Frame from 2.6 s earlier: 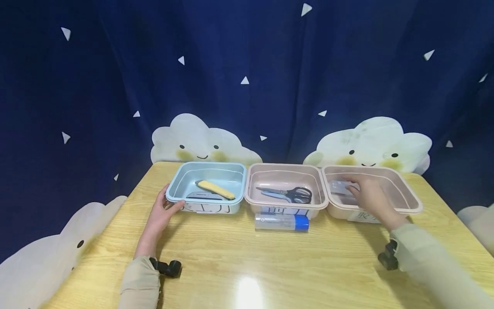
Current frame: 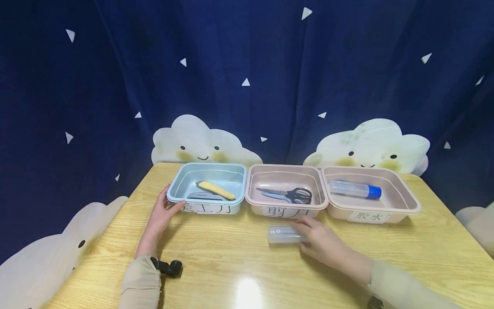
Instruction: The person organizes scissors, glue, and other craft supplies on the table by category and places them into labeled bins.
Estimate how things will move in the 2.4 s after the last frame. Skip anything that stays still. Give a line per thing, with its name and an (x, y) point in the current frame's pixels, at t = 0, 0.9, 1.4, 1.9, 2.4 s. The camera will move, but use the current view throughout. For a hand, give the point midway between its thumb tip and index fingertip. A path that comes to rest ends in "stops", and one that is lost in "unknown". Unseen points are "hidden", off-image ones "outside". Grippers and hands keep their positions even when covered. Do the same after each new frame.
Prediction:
clear glue bottle with blue cap: (294, 234) (336, 205) (352, 193) (355, 189) (356, 197)
right hand: (298, 231) (341, 205) (356, 194) (362, 192) (358, 195)

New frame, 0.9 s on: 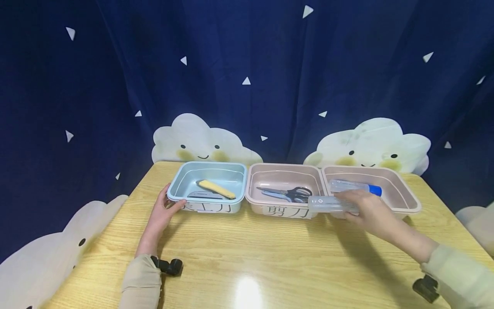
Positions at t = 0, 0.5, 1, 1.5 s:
clear glue bottle with blue cap: (336, 204) (352, 192) (355, 188) (356, 196)
right hand: (341, 204) (356, 193) (363, 191) (359, 194)

